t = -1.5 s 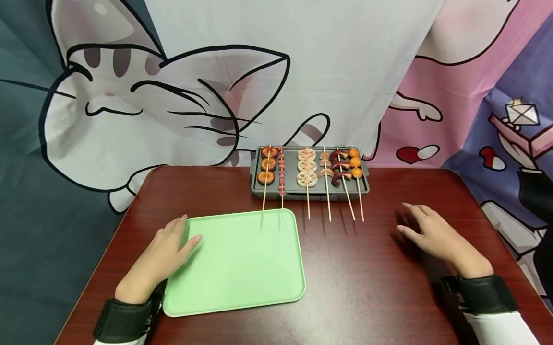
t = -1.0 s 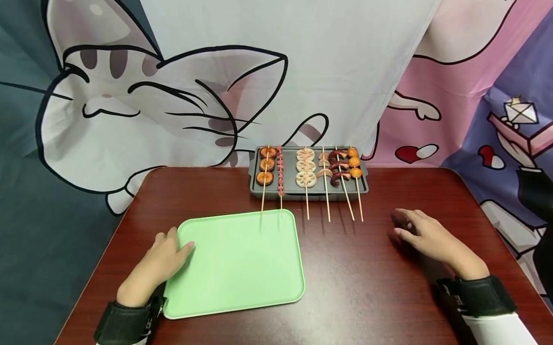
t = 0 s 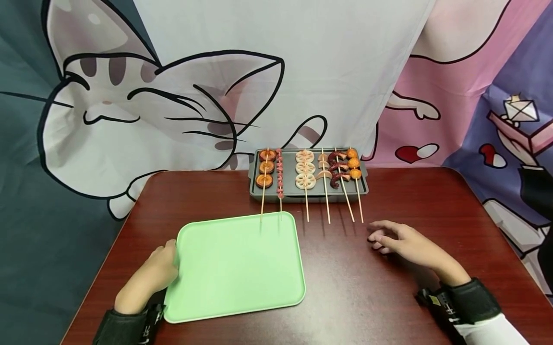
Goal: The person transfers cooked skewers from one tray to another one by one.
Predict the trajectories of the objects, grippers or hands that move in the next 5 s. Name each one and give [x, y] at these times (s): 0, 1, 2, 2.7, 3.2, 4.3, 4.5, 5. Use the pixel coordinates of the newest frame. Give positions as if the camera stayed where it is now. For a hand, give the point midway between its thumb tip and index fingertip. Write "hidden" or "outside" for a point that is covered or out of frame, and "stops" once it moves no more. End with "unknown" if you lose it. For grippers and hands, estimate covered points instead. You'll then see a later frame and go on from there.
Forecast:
light green plastic tray: [237, 265] [249, 263] [273, 263] [285, 260] [299, 259] [310, 258] stops
left hand: [166, 252] [183, 248] [206, 245] [218, 243] [232, 241] [245, 240] stops
right hand: [365, 230] [335, 240] [329, 246] [338, 247] [351, 245] [362, 248] stops

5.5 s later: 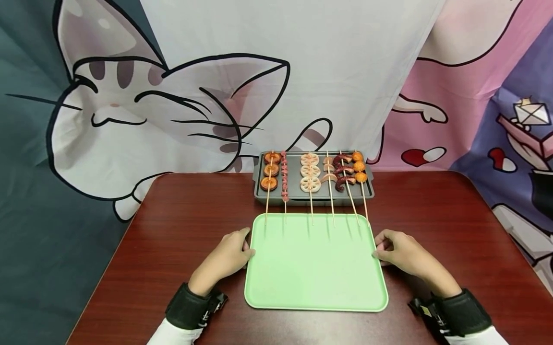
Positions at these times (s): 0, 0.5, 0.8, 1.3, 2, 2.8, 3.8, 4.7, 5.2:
brown mushroom skewer: [270, 182] [270, 182] [270, 182] [269, 183] [269, 183] [268, 186] [263, 194] [256, 210] [256, 222]
left hand: [246, 238] [249, 211] [254, 205] [258, 205] [261, 207] [261, 212] [255, 226] [248, 247] [246, 261]

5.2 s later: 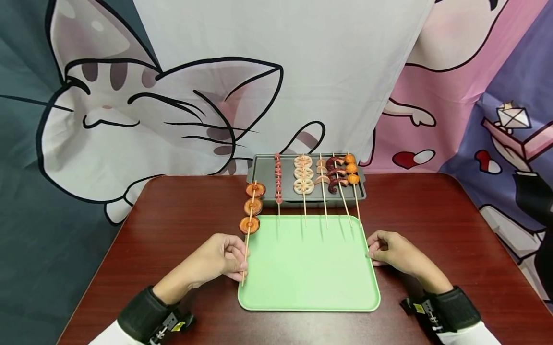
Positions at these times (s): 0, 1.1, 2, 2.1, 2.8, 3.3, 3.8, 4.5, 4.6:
brown mushroom skewer: [250, 223] [254, 252] [254, 262] stops
left hand: [240, 263] [242, 297] [245, 302] [246, 302] [243, 303] [245, 284] [244, 245] [259, 212] [263, 212]

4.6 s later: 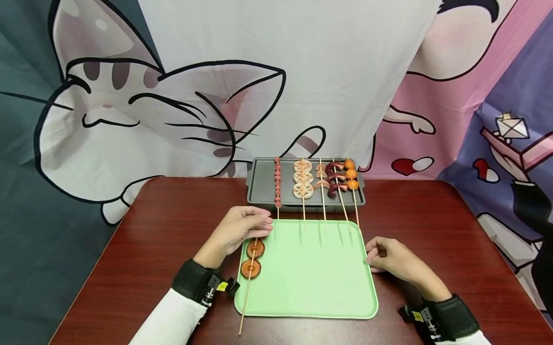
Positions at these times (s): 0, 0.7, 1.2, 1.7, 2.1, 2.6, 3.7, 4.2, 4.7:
thin red sausage skewer: [277, 190] [277, 190] [277, 190] [277, 190] [278, 189] [279, 190] [279, 205] [277, 220] [277, 235]
left hand: [262, 215] [273, 216] [274, 216] [274, 215] [276, 216] [277, 221] [274, 246] [270, 264] [271, 281]

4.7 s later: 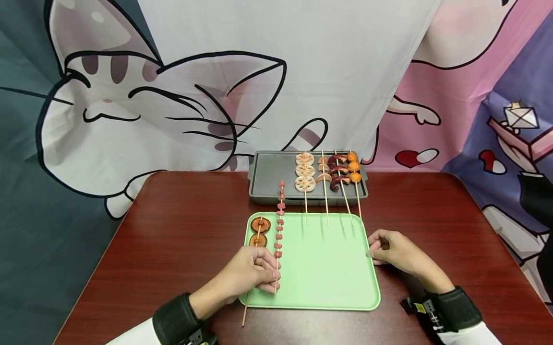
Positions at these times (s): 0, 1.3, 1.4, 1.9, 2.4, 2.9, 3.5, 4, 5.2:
thin red sausage skewer: [279, 229] [273, 259] stops
left hand: [273, 274] [266, 303] [266, 304] [266, 305] [265, 308] [264, 308] [265, 299] [265, 270] [284, 211]

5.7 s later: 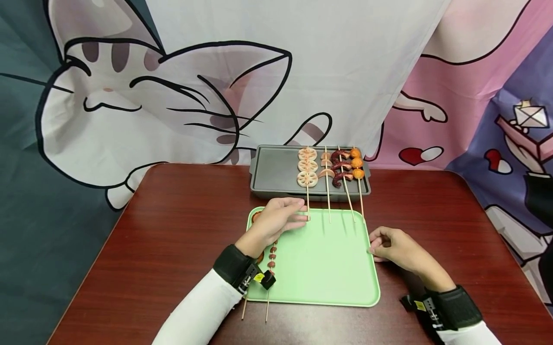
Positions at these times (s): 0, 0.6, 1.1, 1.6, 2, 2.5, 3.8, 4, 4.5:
lotus root slice skewer: [308, 178] [309, 179] [308, 178] [308, 178] [307, 181] [305, 181] [305, 204] [304, 209] [301, 225]
left hand: [297, 202] [305, 199] [305, 200] [306, 201] [306, 204] [303, 207] [299, 239] [297, 246] [295, 265]

